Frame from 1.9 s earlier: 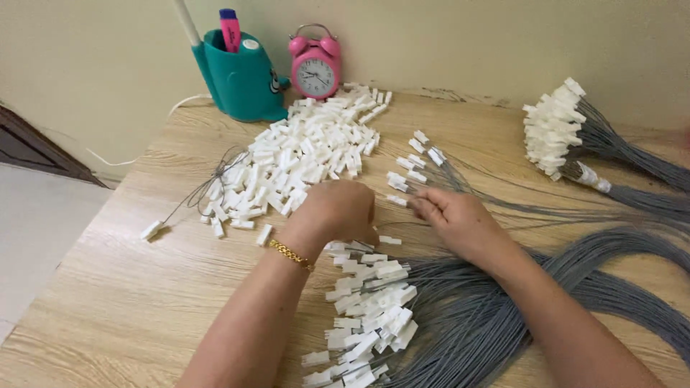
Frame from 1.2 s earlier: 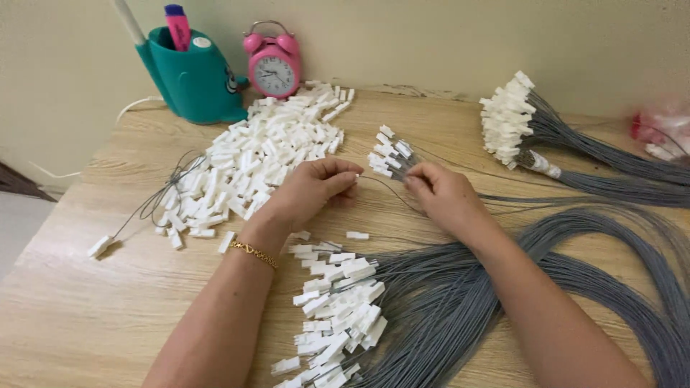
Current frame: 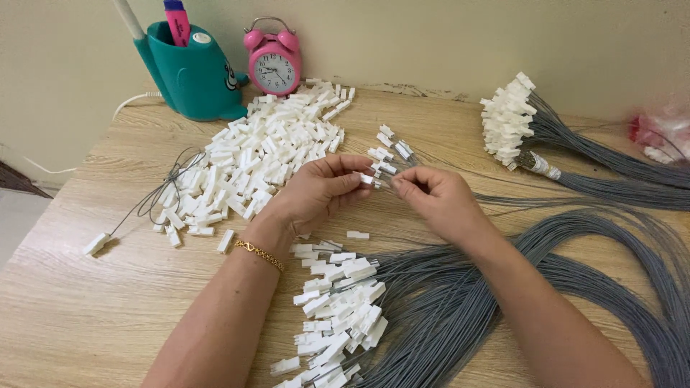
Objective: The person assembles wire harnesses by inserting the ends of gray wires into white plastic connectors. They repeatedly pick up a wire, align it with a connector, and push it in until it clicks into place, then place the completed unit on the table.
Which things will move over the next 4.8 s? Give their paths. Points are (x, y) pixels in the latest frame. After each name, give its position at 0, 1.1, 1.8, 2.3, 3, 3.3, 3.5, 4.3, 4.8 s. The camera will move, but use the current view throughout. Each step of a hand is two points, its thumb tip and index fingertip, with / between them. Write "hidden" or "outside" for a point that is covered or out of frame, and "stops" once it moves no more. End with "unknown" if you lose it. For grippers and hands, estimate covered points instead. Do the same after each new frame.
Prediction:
left hand: (361, 177)/(369, 163) (363, 182)/(369, 162) (365, 181)/(369, 162) (372, 188)/(376, 168) (373, 188)/(377, 168) (374, 184)/(376, 163) (374, 186)/(376, 164) (376, 181)/(379, 170) (364, 176)/(365, 169)

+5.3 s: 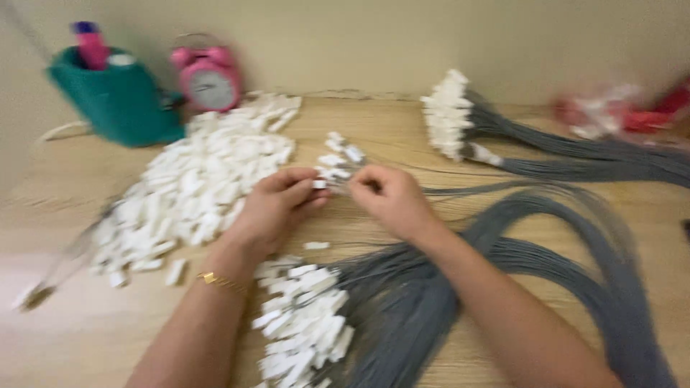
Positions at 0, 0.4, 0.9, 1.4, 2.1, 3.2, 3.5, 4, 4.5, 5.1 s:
white plastic connector: (319, 184) (321, 184) (326, 185) (329, 187) (334, 190) (326, 194) (323, 193) (323, 193) (323, 193) hidden
thin gray wire: (344, 188) (346, 188) (346, 189) (344, 192) (342, 194) (343, 198) (347, 204) (347, 204) (347, 204) hidden
small bunch of gray wires: hidden hidden hidden hidden hidden hidden hidden (369, 384) (375, 384) (348, 224)
left hand: (312, 184)/(318, 177) (312, 182)/(319, 174) (316, 185)/(323, 175) (320, 186)/(325, 177) (326, 189)/(331, 180) (324, 199)/(323, 189) (324, 214)/(326, 208) (320, 217)/(324, 221) (318, 216)/(326, 214) (316, 210)/(328, 205)
right hand: (354, 189)/(352, 189) (354, 192)/(355, 193) (351, 194)/(352, 196) (350, 196)/(352, 198) (346, 196)/(347, 199) (341, 223)/(349, 221) (353, 220)/(362, 211) outside/(366, 372) (385, 379)/(380, 376) (357, 242)/(358, 260)

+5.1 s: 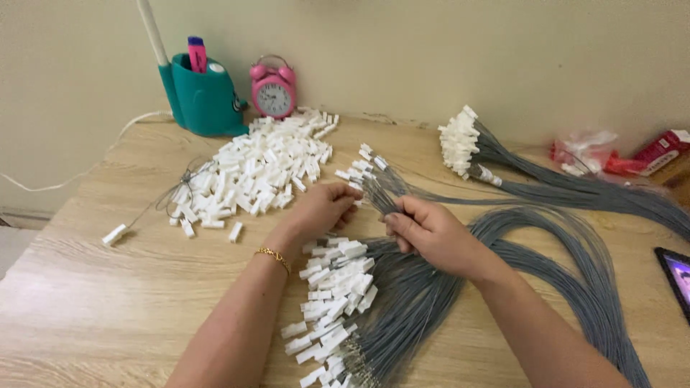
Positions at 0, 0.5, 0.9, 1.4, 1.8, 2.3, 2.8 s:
small bunch of gray wires: (384, 202) (382, 183) (379, 184) (390, 174) stops
right hand: (390, 214)/(388, 230) (372, 191)/(372, 192) (366, 195)/(370, 198) (380, 187)/(385, 192) (387, 197)/(389, 195) (387, 189)/(392, 198) (386, 191)/(396, 199)

